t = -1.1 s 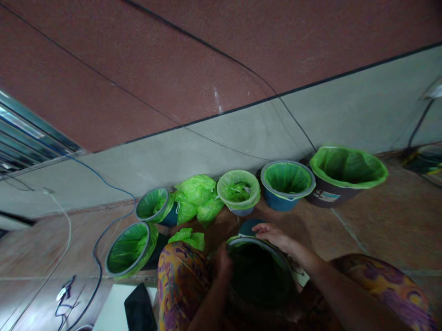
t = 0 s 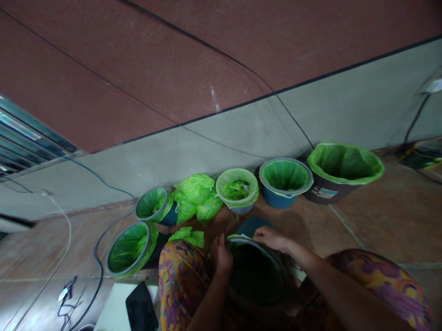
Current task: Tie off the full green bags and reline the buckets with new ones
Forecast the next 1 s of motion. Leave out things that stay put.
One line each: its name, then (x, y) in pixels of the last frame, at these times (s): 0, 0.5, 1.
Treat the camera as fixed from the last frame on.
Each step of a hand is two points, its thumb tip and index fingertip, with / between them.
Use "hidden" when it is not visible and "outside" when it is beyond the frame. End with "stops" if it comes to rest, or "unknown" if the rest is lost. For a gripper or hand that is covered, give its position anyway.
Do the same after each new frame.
large blue bucket with green liner and grey rim: (258, 263) (250, 254) (250, 253)
left hand: (224, 248)/(223, 235) (253, 247)/(250, 248) (249, 247)/(250, 247)

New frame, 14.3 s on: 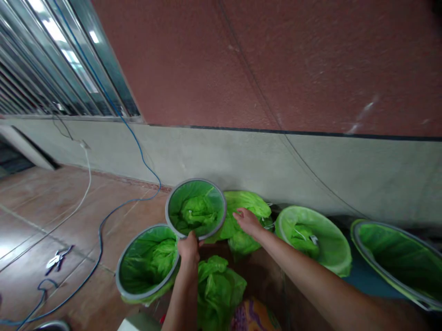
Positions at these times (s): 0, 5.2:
small blue bucket: (197, 211) outside
filled green bin bag: (197, 211) outside
left hand: (195, 233)/(195, 235) (323, 306)/(325, 309)
right hand: (233, 215)/(234, 212) outside

